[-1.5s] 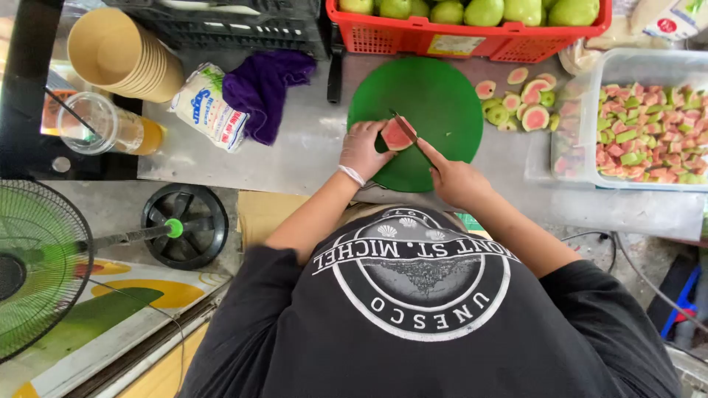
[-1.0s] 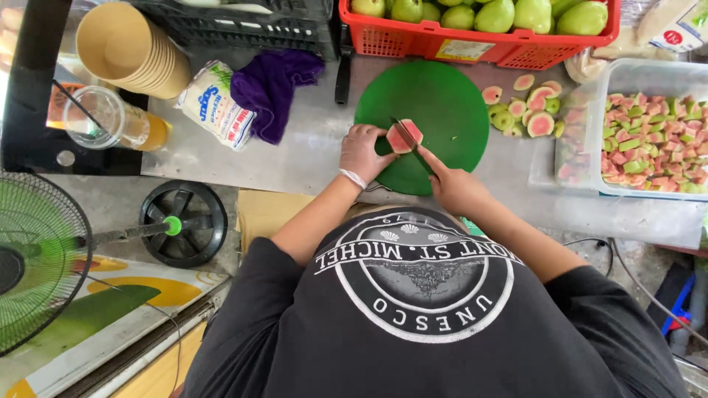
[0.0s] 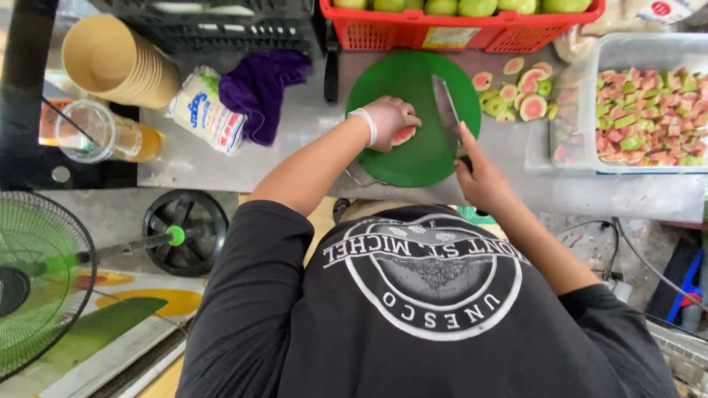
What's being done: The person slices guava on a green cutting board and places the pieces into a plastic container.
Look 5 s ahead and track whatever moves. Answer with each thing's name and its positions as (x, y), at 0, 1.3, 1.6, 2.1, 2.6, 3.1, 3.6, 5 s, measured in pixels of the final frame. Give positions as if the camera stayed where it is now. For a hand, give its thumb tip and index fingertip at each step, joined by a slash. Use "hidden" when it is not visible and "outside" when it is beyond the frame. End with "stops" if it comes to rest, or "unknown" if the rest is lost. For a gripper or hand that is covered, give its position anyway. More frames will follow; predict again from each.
kitchen knife with black handle: (451, 124) (424, 140) (425, 133) (442, 134) (429, 149) outside (586, 137) (426, 129)
thick pink guava slice: (402, 133) (410, 126) (412, 125) (411, 122) (424, 115) (664, 112) hidden hidden
left hand: (392, 143)/(417, 127) (403, 144)/(393, 120) (404, 141)/(393, 120) (408, 140)/(394, 106) (432, 112)/(428, 101) (669, 105)/(700, 64) outside (415, 135)/(406, 103)
right hand: (457, 165)/(464, 123) (439, 172)/(433, 136) (439, 169)/(434, 132) (450, 170)/(456, 133) (425, 161)/(437, 125) outside (575, 159)/(613, 118) (433, 167)/(434, 130)

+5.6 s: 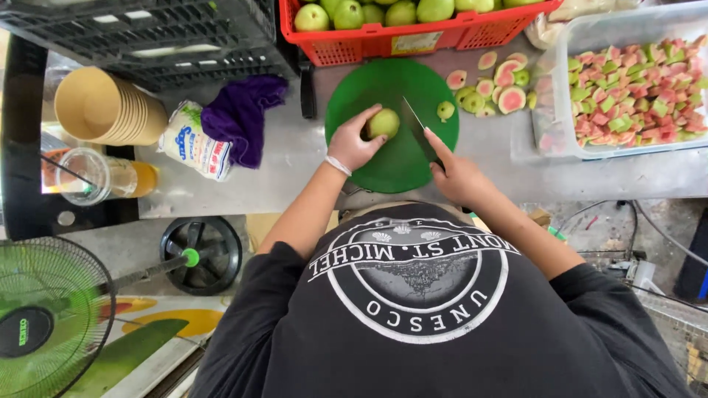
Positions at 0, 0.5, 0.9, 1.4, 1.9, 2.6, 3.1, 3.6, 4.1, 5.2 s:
kitchen knife with black handle: (421, 128) (398, 136) (465, 126) (404, 132) (404, 133) (412, 141) (395, 142) (389, 147) (436, 135) (415, 143)
round green guava: (383, 124) (380, 125) (394, 121) (394, 122) (395, 117) (390, 124) (383, 140) (384, 137) (400, 134) (405, 133)
left hand: (386, 140)/(380, 107) (385, 138)/(376, 108) (401, 134)/(395, 103) (391, 133)/(379, 115) (389, 137)/(378, 121) (396, 135)/(388, 117) (379, 153)/(370, 136) (377, 150)/(368, 142) (398, 147)/(406, 123) (396, 144)/(390, 134)
right hand: (434, 169)/(429, 130) (409, 169)/(403, 132) (463, 151)/(470, 116) (426, 167)/(412, 132) (428, 169)/(414, 131) (425, 164)/(417, 131) (419, 173)/(405, 140) (413, 178)/(398, 145) (449, 174)/(449, 137) (433, 174)/(423, 138)

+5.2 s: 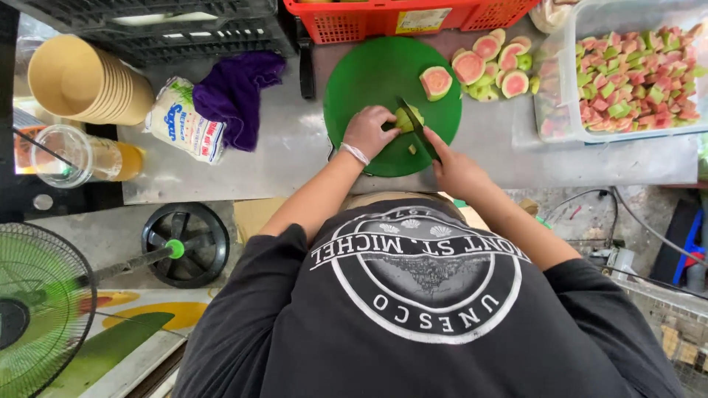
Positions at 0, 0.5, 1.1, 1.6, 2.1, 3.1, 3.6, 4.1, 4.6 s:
kitchen knife with black handle: (419, 130) (423, 134) (425, 160) (569, 128) (544, 124) (395, 126) (440, 103) (406, 122) (404, 125)
round green guava: (408, 119) (409, 117) (419, 120) (604, 58) hidden hidden hidden hidden hidden
thick pink guava slice with green rind: (436, 83) (436, 83) (436, 83) (436, 83) (415, 95) (387, 115) (388, 113) (391, 116) (398, 116)
left hand: (399, 131)/(393, 120) (400, 135)/(390, 119) (425, 115)/(420, 97) (608, 63)/(629, 51) (425, 112)/(420, 75) (382, 139)/(365, 111) (370, 126)/(402, 98) (393, 134)/(380, 107) (393, 135)/(380, 117)
right hand: (437, 163)/(428, 125) (443, 169)/(436, 132) (425, 173)/(428, 138) (555, 156)/(601, 110) (538, 167)/(565, 124) (416, 160)/(403, 123) (450, 147)/(456, 105) (432, 162)/(418, 126) (430, 164)/(416, 129)

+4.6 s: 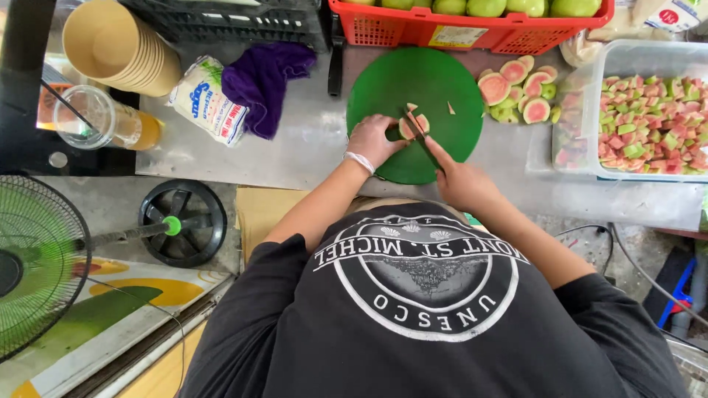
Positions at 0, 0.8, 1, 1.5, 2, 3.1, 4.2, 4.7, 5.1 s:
kitchen knife with black handle: (420, 135) (446, 159) (542, 149) (678, 186) (560, 141) (437, 131) (429, 134) (424, 128) (463, 126)
thick pink guava slice with green rind: (414, 126) (448, 116) (574, 91) hidden hidden hidden hidden hidden hidden
domed guava side piece: (493, 88) (493, 88) (493, 88) (493, 88) (493, 88) (419, 124) (422, 127) (422, 118) (422, 126)
left hand: (407, 144)/(396, 124) (462, 118)/(456, 104) (592, 102)/(595, 75) (471, 97)/(475, 77) (486, 136)/(490, 105) (418, 141)/(403, 125) (415, 141)/(406, 123) (410, 129)/(403, 119) (409, 134)/(429, 118)
right hand: (441, 176)/(431, 140) (444, 169)/(453, 135) (534, 161)/(567, 129) (644, 213)/(697, 194) (543, 183)/(576, 141) (450, 170)/(448, 130) (444, 167)/(437, 129) (440, 167)/(432, 130) (468, 165)/(478, 123)

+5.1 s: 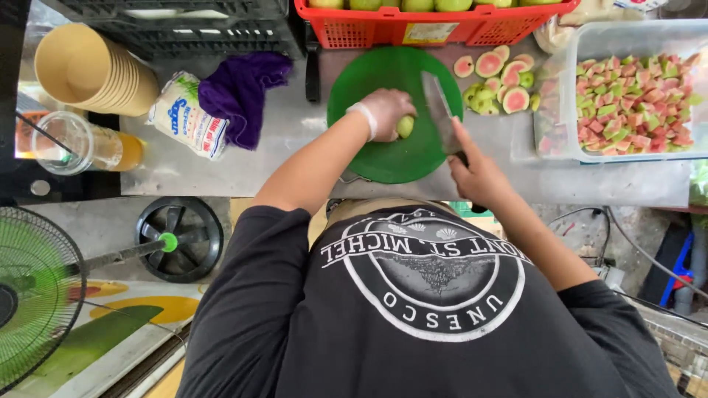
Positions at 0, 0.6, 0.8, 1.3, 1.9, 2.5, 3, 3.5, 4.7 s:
kitchen knife with black handle: (444, 124) (410, 133) (417, 123) (409, 129) (436, 123) (458, 151) outside (591, 128) (468, 126)
domed guava side piece: (405, 126) (393, 122) (394, 123) (397, 122) (401, 115) (491, 90) hidden hidden hidden
small green guava: hidden hidden hidden hidden hidden hidden hidden outside (380, 108)
left hand: (393, 134)/(412, 118) (393, 138)/(388, 115) (394, 141)/(385, 117) (390, 140)/(381, 123) (395, 138)/(378, 117) (484, 97)/(481, 89) (652, 113)/(661, 63) outside (388, 124)/(374, 88)
right hand: (451, 162)/(458, 120) (426, 170)/(418, 132) (432, 168)/(425, 129) (428, 169)/(417, 131) (447, 162)/(451, 122) (456, 161)/(469, 124) outside (580, 161)/(617, 116) (472, 148)/(476, 117)

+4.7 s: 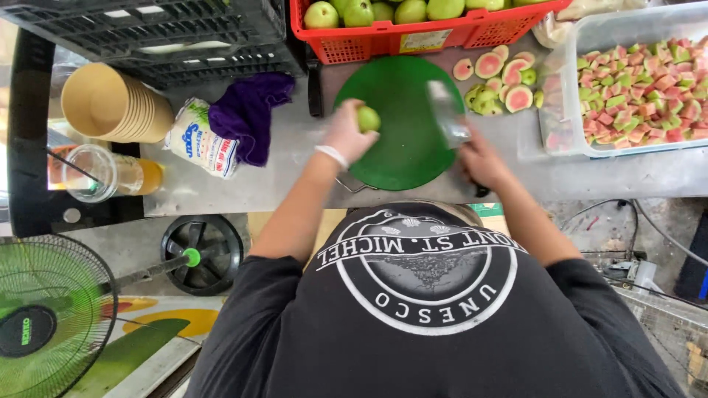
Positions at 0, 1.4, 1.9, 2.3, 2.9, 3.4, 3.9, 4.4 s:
kitchen knife with black handle: (454, 127) (431, 124) (406, 126) (460, 111) (469, 146) (394, 127) (395, 120) (384, 134)
small green guava: (366, 118) (385, 115) (383, 118) (382, 119) (380, 120) stops
left hand: (375, 133)/(358, 100) (395, 127)/(386, 103) (393, 131)/(385, 107) (407, 138)/(401, 95) (395, 103)/(385, 76) (372, 119)/(368, 125) (368, 122)/(369, 124) (376, 123)/(371, 130)
right hand: (460, 148)/(461, 117) (440, 156)/(437, 118) (414, 157)/(411, 120) (479, 158)/(468, 128) (491, 174)/(491, 142) (428, 165)/(410, 130) (418, 157)/(404, 121) (419, 171)/(400, 137)

